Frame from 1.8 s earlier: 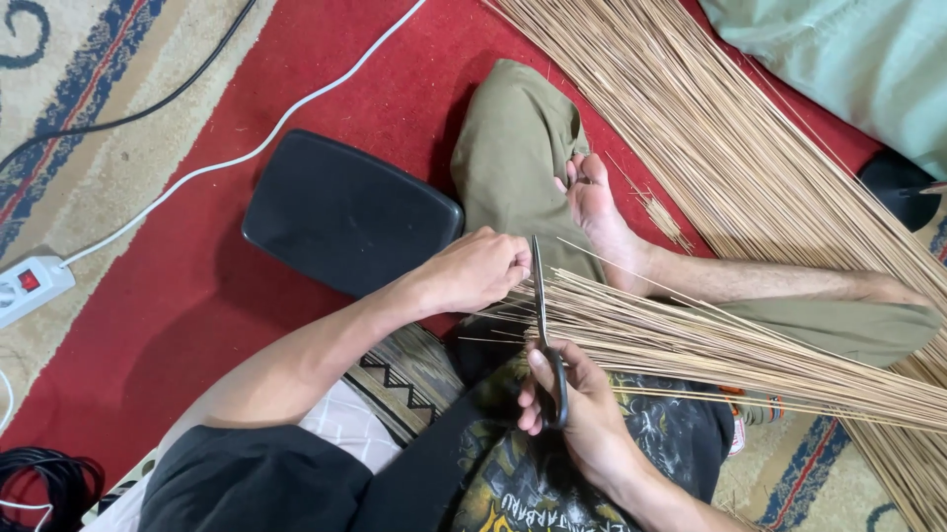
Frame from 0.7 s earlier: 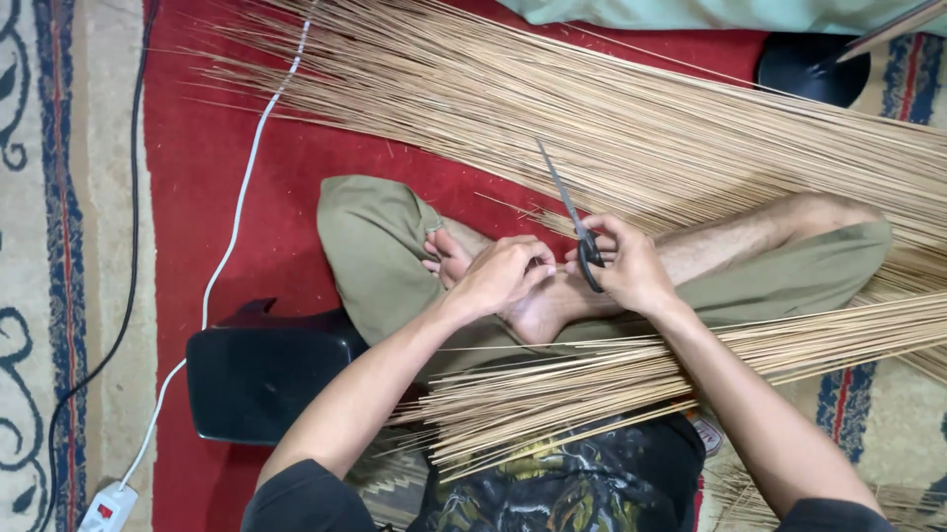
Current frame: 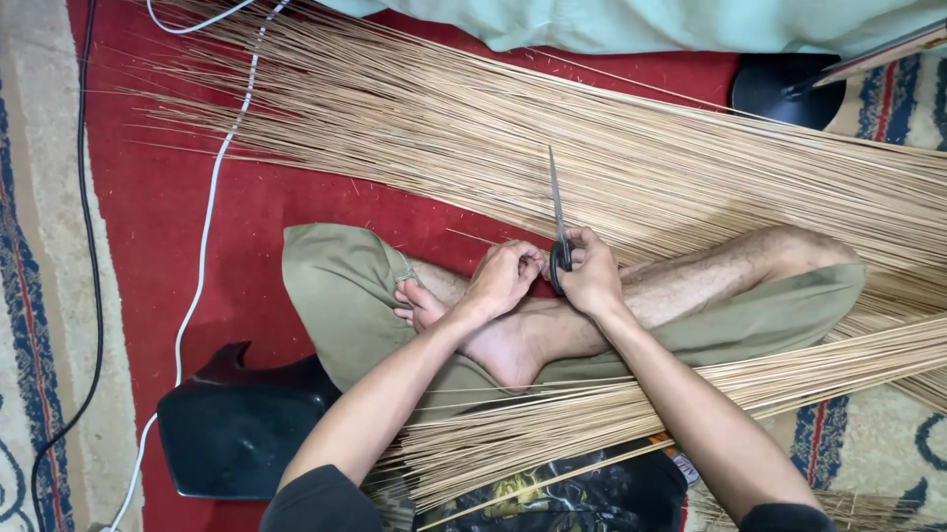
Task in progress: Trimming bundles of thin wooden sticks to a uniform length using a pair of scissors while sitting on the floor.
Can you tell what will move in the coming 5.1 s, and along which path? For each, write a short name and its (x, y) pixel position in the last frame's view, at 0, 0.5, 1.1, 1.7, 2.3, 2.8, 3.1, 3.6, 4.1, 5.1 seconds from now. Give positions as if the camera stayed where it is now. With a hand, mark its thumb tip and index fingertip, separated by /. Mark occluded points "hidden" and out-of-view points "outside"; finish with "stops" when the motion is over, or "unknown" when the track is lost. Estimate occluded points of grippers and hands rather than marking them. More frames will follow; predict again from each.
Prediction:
black-handled scissors: (559, 231) (569, 227) (569, 229) (552, 221) (579, 213) (512, 366) (468, 461) outside outside (406, 520)
left hand: (538, 267)/(541, 266) (540, 270)/(546, 269) (540, 261)/(544, 257) (535, 258)/(536, 259) (506, 310)/(508, 306) (388, 422)/(388, 411) (367, 453)/(372, 432) (363, 456)/(373, 440) (357, 446)/(366, 437) (358, 438)/(365, 434)
right hand: (552, 273)/(565, 237) (556, 263)/(567, 232) (552, 264)/(567, 234) (552, 262)/(558, 232) (563, 244)/(578, 224) (498, 409)/(504, 369) (468, 515)/(461, 469) outside outside outside/(405, 531)

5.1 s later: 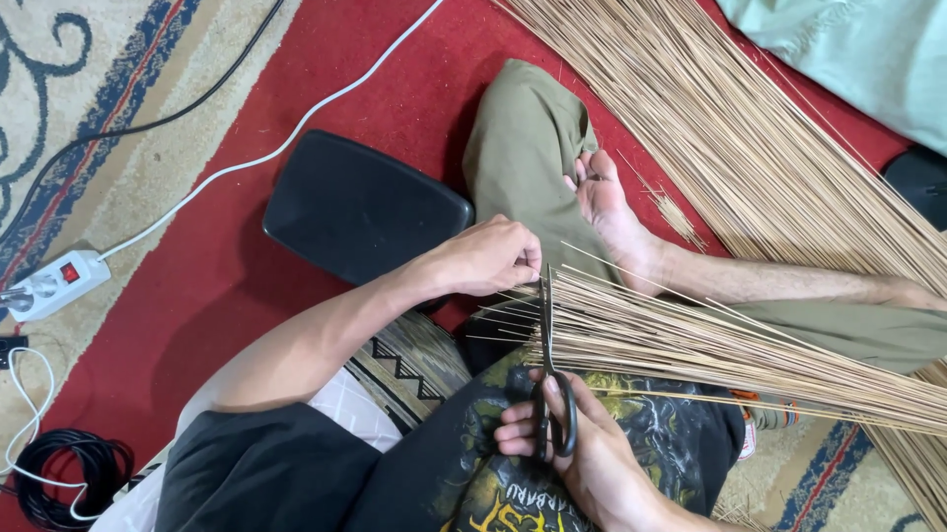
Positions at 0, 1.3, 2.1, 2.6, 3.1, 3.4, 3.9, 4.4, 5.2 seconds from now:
black-handled scissors: (547, 362) (552, 330) (555, 333) (550, 333) (579, 302) (542, 311) (688, 206) (690, 220) (712, 200)
short thin stick offcut: hidden (543, 278) (547, 277) (546, 264) (554, 230) (557, 226) (613, 262) (656, 264) hidden
left hand: (530, 272)/(529, 276) (533, 277)/(532, 280) (537, 271)/(535, 276) (533, 264)/(531, 270) (544, 235)/(543, 237) (545, 232)/(543, 233) (583, 260)/(585, 255) (655, 263)/(653, 258) (664, 224)/(666, 224)
right hand: (556, 381)/(530, 376) (554, 344)/(530, 340) (552, 350)/(534, 343) (545, 356)/(530, 345) (569, 337)/(555, 315) (547, 345)/(521, 325) (641, 260)/(683, 217) (659, 273)/(684, 228) (698, 238)/(713, 216)

